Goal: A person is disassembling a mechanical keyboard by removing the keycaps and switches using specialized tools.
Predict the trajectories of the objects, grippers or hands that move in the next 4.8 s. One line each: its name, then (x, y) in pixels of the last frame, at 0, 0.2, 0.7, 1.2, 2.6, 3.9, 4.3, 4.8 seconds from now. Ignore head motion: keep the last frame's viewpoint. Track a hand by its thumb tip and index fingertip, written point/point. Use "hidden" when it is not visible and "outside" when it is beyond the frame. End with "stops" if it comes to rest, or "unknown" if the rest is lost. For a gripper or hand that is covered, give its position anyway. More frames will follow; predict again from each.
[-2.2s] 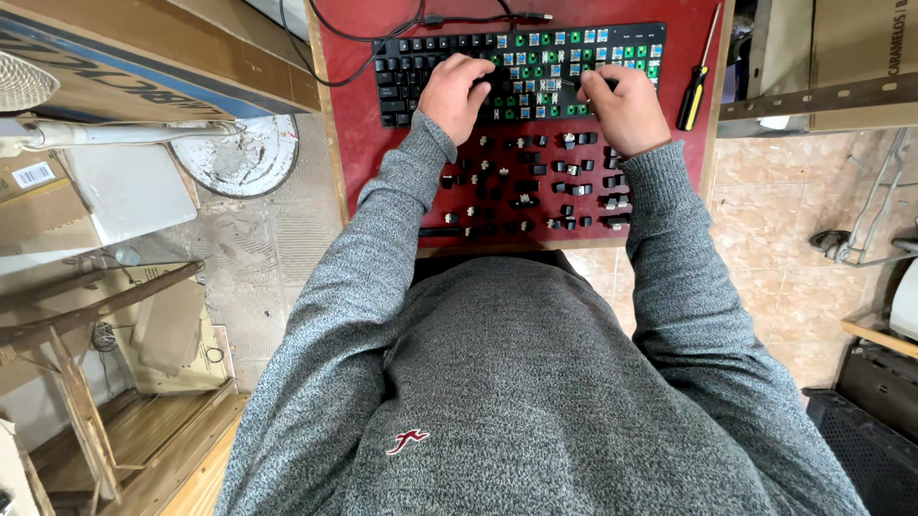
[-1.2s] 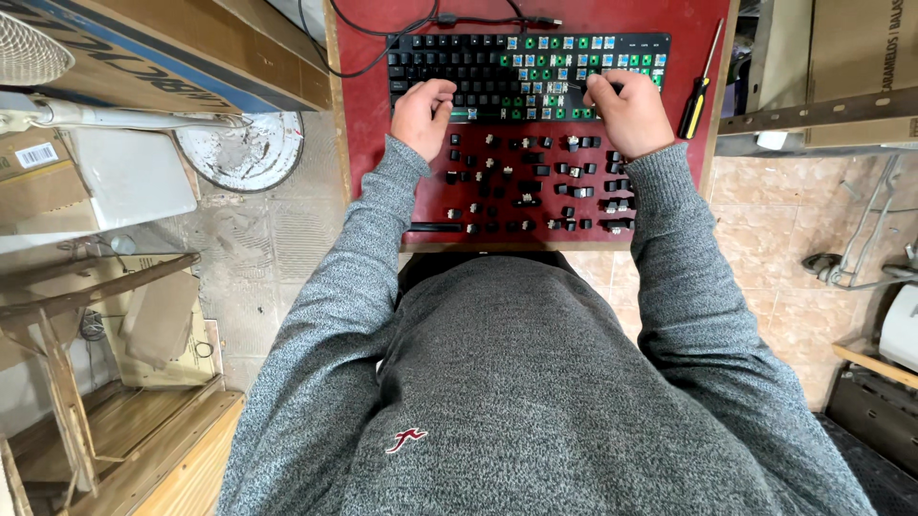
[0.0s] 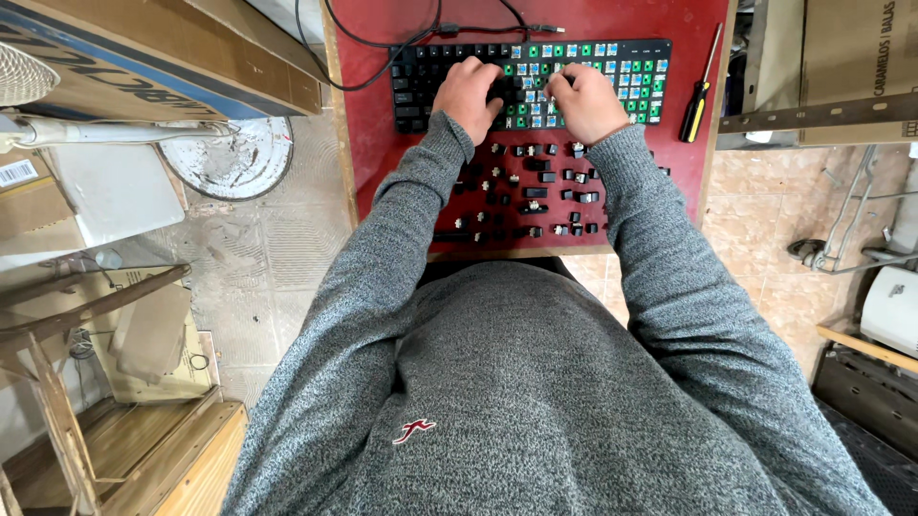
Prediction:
small black keycap puller: (552, 86) (540, 83) (527, 81) (523, 79) (528, 82) (560, 62) (583, 62) (577, 102)
black keycap: hidden hidden hidden hidden hidden (513, 85) (494, 78) (466, 107)
left hand: (498, 98)/(498, 75) (499, 101)/(501, 74) (508, 107)/(507, 74) (511, 100)/(509, 76) (516, 86)/(512, 82) (496, 79)/(514, 71) (482, 82)/(498, 68) (461, 113)/(469, 98)
right hand: (554, 75)/(548, 100) (545, 70)/(539, 97) (531, 71)/(530, 93) (531, 69)/(537, 90) (531, 73)/(524, 89) (562, 38)/(538, 69) (597, 35)/(564, 69) (585, 83)/(560, 110)

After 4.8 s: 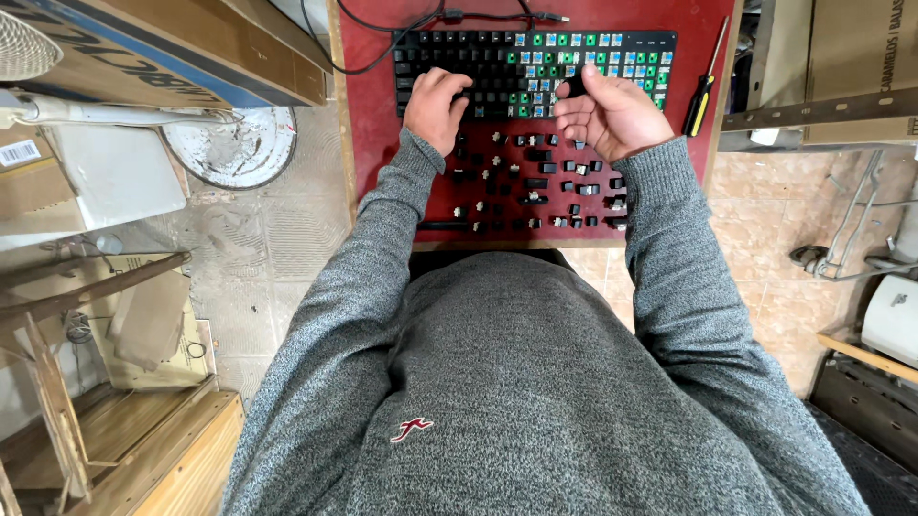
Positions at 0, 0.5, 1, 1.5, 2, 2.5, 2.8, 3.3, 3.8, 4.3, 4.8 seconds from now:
small black keycap puller: (575, 85) (566, 114) (555, 133) (560, 129) (578, 104) (607, 75) (617, 67) (618, 49) (619, 44) (623, 45) (618, 37)
black keycap: (465, 92) (459, 118) (469, 138) hidden hidden hidden hidden hidden hidden hidden hidden
left hand: (459, 98)/(467, 83) (452, 125)/(459, 111) (459, 138)/(467, 134) (459, 132)/(463, 132) (498, 95)/(503, 79) (517, 51)/(522, 38) (517, 41)/(524, 29) (515, 41)/(523, 28) (515, 42)/(523, 30) (513, 43)/(524, 32) (521, 41)/(527, 32)
right hand: (583, 64)/(558, 92) (568, 94)/(549, 126) (558, 117)/(542, 142) (567, 110)/(554, 136) (583, 82)/(562, 113) (616, 52)/(590, 84) (629, 47)/(601, 79) (629, 29)/(601, 63) (631, 22)/(601, 59) (635, 23)/(605, 57) (629, 15)/(602, 52)

